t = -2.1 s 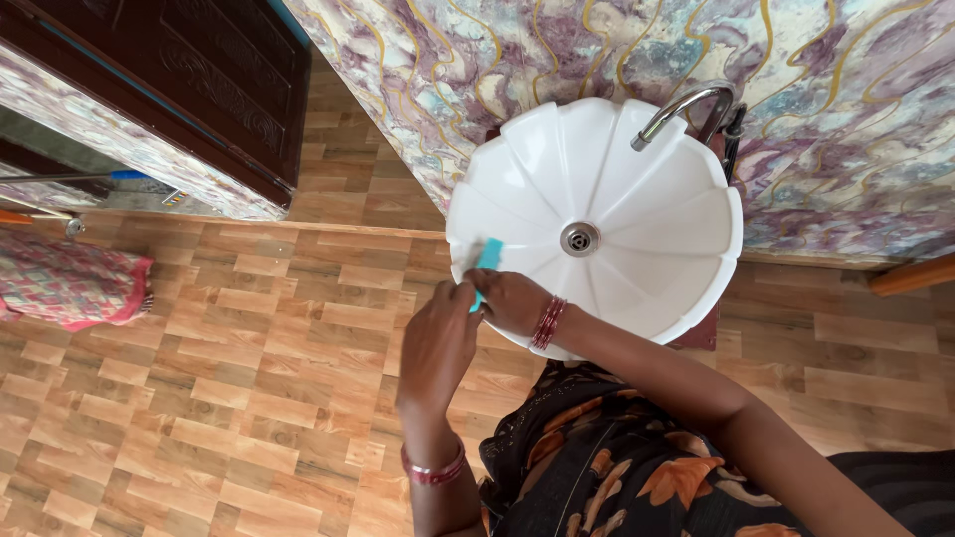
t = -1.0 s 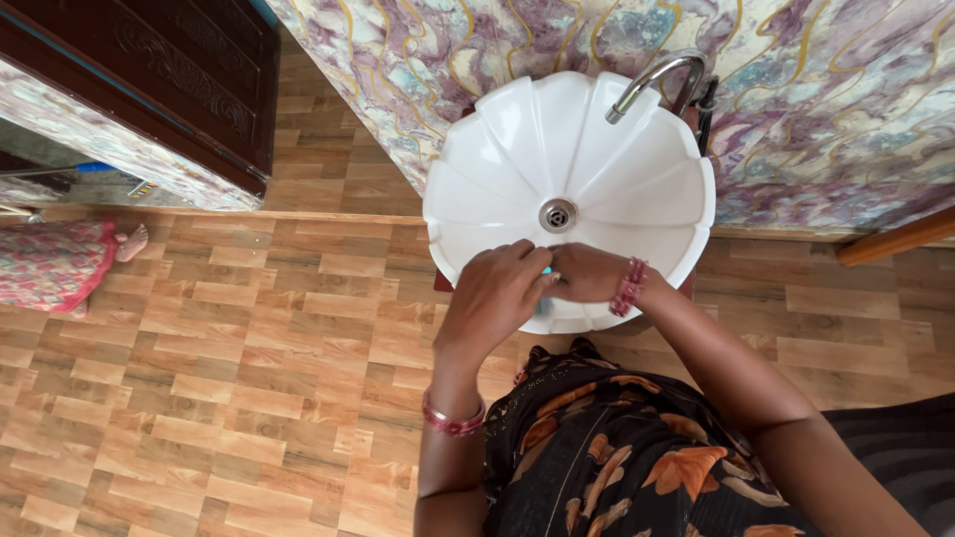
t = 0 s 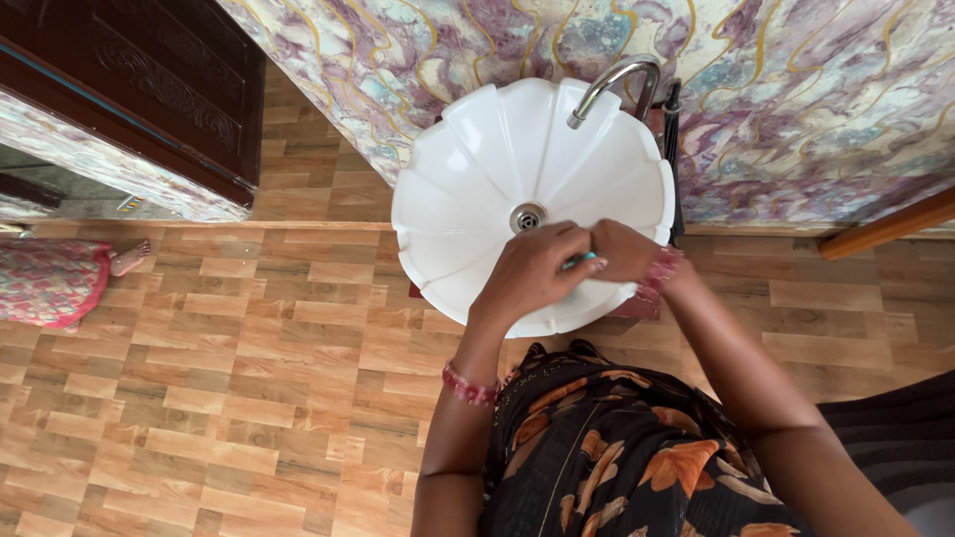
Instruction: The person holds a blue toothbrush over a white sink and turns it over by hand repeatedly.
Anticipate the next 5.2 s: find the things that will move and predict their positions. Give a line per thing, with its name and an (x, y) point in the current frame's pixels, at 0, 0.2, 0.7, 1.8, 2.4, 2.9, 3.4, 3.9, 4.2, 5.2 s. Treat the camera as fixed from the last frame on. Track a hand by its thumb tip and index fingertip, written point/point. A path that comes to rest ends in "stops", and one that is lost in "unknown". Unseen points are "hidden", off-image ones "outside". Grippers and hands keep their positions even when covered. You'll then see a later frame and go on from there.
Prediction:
turquoise scrub brush: (579, 261) (565, 243) (584, 241) (573, 215) (545, 165) (517, 185) (536, 166) (512, 173) (528, 234) (466, 232)
left hand: (599, 265)/(572, 262) (615, 263)/(588, 255) (638, 270)/(610, 258) (576, 252)/(588, 246) (540, 239)/(546, 232) (516, 239)/(520, 232) (515, 234)/(516, 209) (505, 243)/(503, 221) (530, 300)/(526, 290) (449, 281)/(447, 274)
right hand: (581, 272)/(583, 260) (587, 264)/(588, 250) (608, 259)/(611, 249) (573, 236)/(565, 230) (544, 216)/(538, 201) (509, 225)/(509, 202) (523, 213)/(524, 193) (511, 218)/(505, 203) (528, 267)/(520, 256) (461, 274)/(457, 264)

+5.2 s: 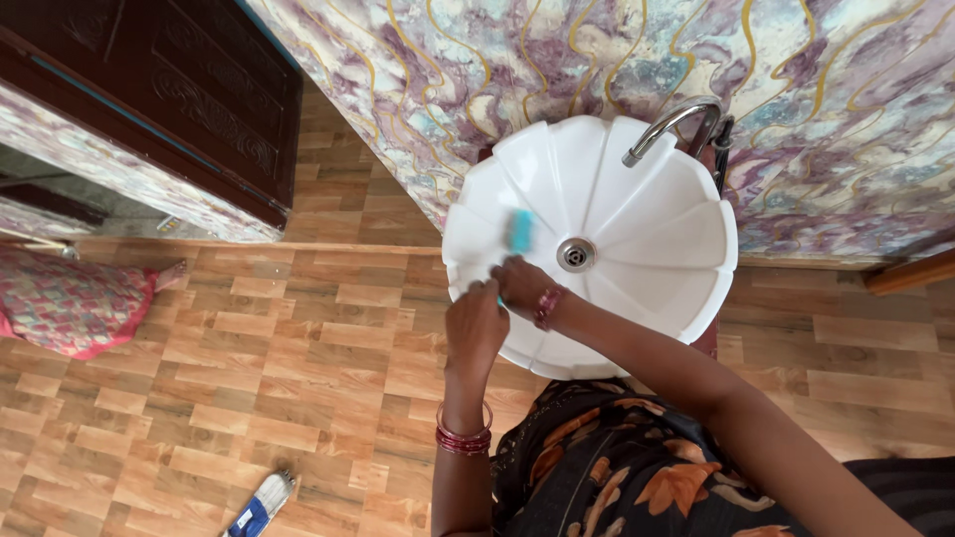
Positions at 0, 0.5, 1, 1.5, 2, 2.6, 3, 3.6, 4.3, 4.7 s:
turquoise scrub brush: (512, 258) (520, 282) (501, 298) (507, 311) (552, 316) (597, 313) (628, 319) (636, 286) (667, 294) (638, 274)
left hand: (495, 307)/(494, 300) (500, 329)/(496, 325) (493, 345)/(484, 345) (513, 319)/(500, 313) (564, 319)/(547, 314) (616, 325)/(593, 316) (652, 332)/(620, 323) (676, 302)/(650, 294) (709, 316)/(684, 309) (692, 312)/(670, 306)
right hand: (502, 299)/(498, 288) (503, 315)/(504, 309) (493, 335)/(495, 323) (508, 324)/(505, 308) (553, 325)/(568, 316) (588, 316)/(594, 314) (612, 350)/(605, 324) (628, 295)/(638, 281) (660, 306)/(663, 279) (642, 305)/(639, 284)

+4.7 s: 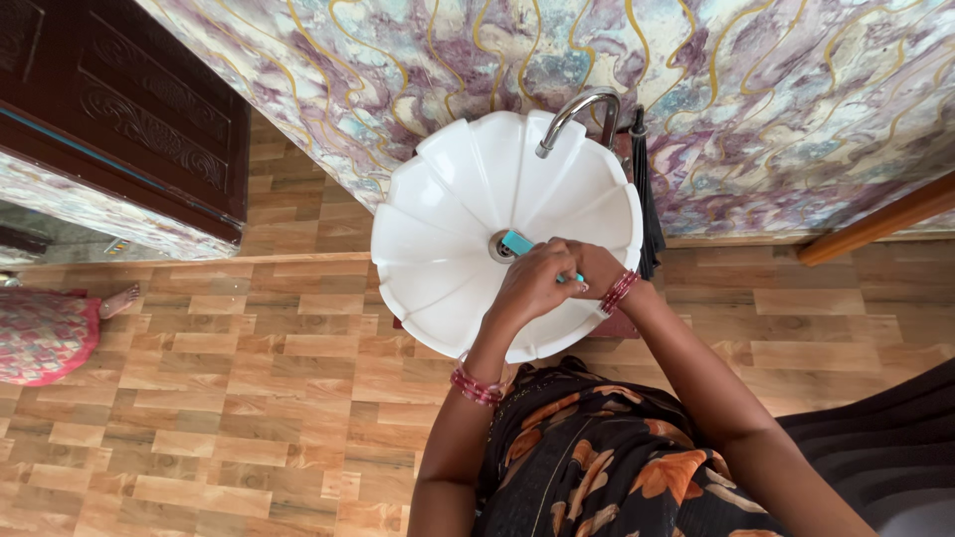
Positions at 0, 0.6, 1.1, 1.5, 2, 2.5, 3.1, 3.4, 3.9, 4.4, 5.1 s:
turquoise scrub brush: (543, 258) (550, 248) (522, 247) (509, 251) (500, 254) (492, 251) (444, 236) (469, 237) (441, 247) (445, 257) (414, 288)
left hand: (587, 288)/(567, 285) (572, 292)/(564, 275) (553, 289)/(545, 263) (522, 300)/(520, 270) (499, 299)/(497, 257) (485, 304)/(483, 266) (443, 292)/(443, 273) (439, 281)/(437, 273) (417, 291)/(412, 285) (414, 305)/(409, 302) (400, 311)/(392, 312)
right hand: (554, 287)/(551, 269) (558, 276)/(550, 257) (540, 270)/(527, 258) (520, 279)/(513, 272) (505, 280)/(499, 271) (493, 273)/(485, 254) (442, 277)/(445, 271) (446, 257)/(453, 257) (420, 273)/(429, 274) (422, 278)/(429, 272) (411, 317)/(413, 298)

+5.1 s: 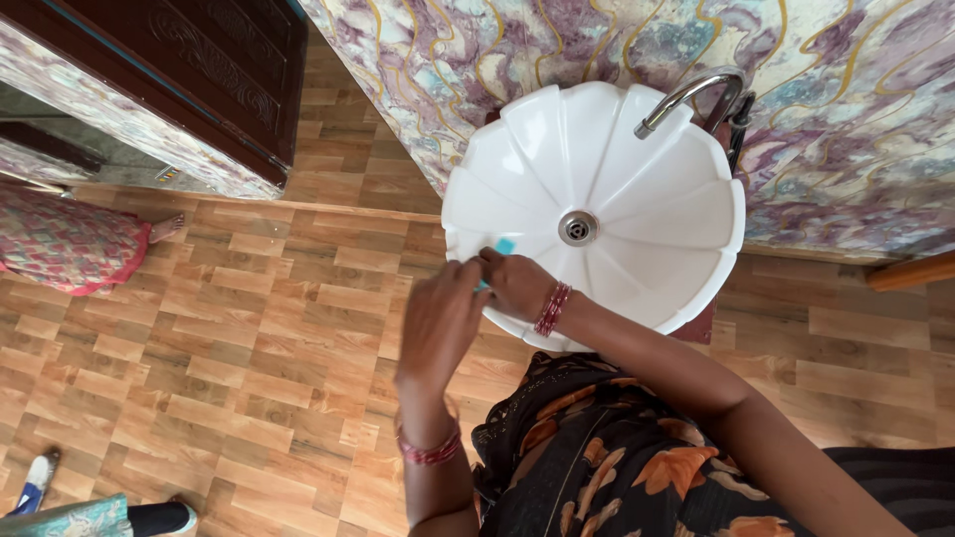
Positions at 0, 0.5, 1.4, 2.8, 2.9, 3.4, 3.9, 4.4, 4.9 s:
turquoise scrub brush: (492, 265) (523, 285) (594, 291) (678, 275) (700, 292) (703, 307) (698, 286) (722, 236) (699, 204)
left hand: (482, 290)/(472, 289) (529, 281)/(511, 282) (623, 303)/(588, 294) (691, 445)/(695, 414) (688, 457)/(692, 423) (671, 488)/(679, 442) (670, 478)/(682, 423) (708, 462)/(718, 398) (694, 282)/(693, 257)
right hand: (481, 295)/(484, 274) (524, 294)/(529, 280) (591, 302)/(608, 291) (696, 292)/(667, 279) (728, 307)/(698, 299) (729, 326)/(690, 308) (721, 308)/(686, 291) (746, 277)/(712, 253) (702, 240)/(689, 220)

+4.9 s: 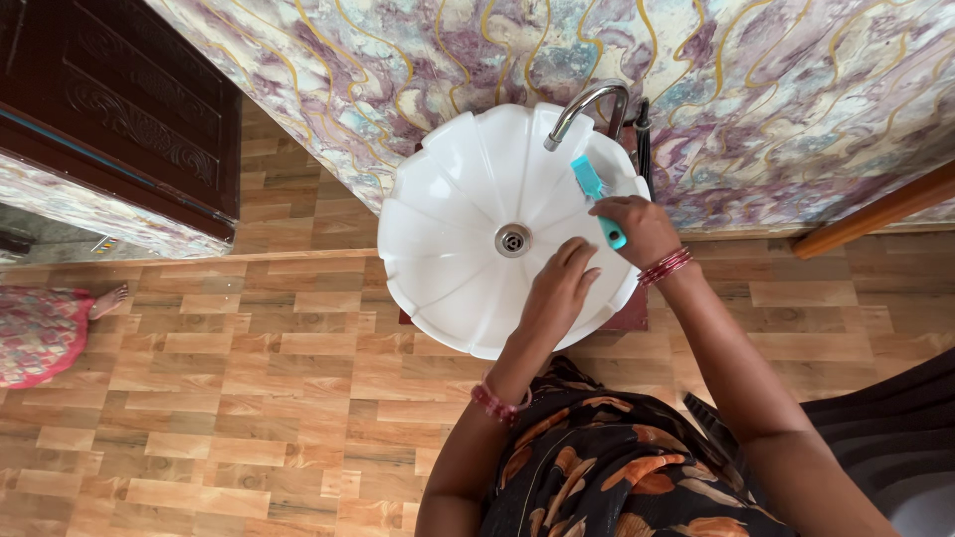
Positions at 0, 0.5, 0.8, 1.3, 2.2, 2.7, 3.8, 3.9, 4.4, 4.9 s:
turquoise scrub brush: (598, 203) (575, 190) (536, 256) (519, 250) (479, 244) (442, 257) (428, 302) (440, 305) (473, 307) (517, 300)
left hand: (597, 274)/(592, 251) (597, 256)/(581, 242) (567, 275)/(558, 274) (543, 285)/(534, 281) (455, 290)/(447, 279) (414, 297)/(408, 291) (430, 309)/(416, 305) (442, 310)/(428, 305) (479, 312)/(459, 309) (526, 311)/(501, 307)
right hand: (608, 235)/(593, 218) (587, 234)/(567, 209) (555, 274)/(533, 260) (527, 281)/(512, 266) (462, 278)/(463, 267) (427, 296)/(427, 287) (438, 320)/(430, 299) (448, 318)/(434, 298) (476, 314)/(463, 289) (510, 314)/(525, 304)

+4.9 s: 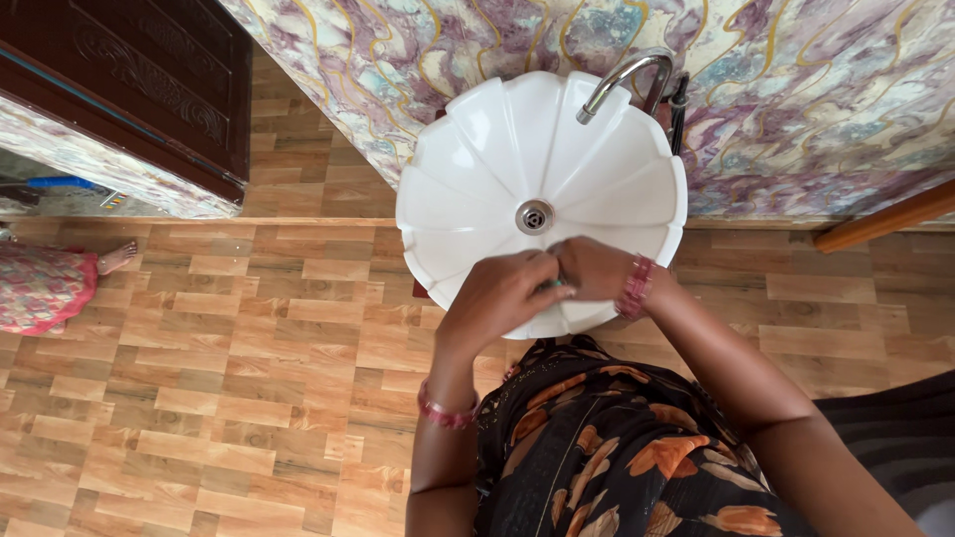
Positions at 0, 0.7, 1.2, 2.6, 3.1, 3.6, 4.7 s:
turquoise scrub brush: (554, 279) (591, 244) (624, 253) (595, 220) (554, 227) (541, 224) (468, 208)
left hand: (568, 291)/(540, 285) (626, 268)/(600, 263) (652, 261)/(628, 256) (614, 268)/(623, 227) (556, 282)/(562, 252) (531, 289)/(536, 265) (449, 260)/(442, 253)
right hand: (541, 294)/(557, 284) (601, 265)/(598, 249) (626, 261)/(627, 245) (601, 244)/(589, 232) (551, 256)/(545, 244) (525, 259)/(523, 251) (449, 249)/(449, 231)

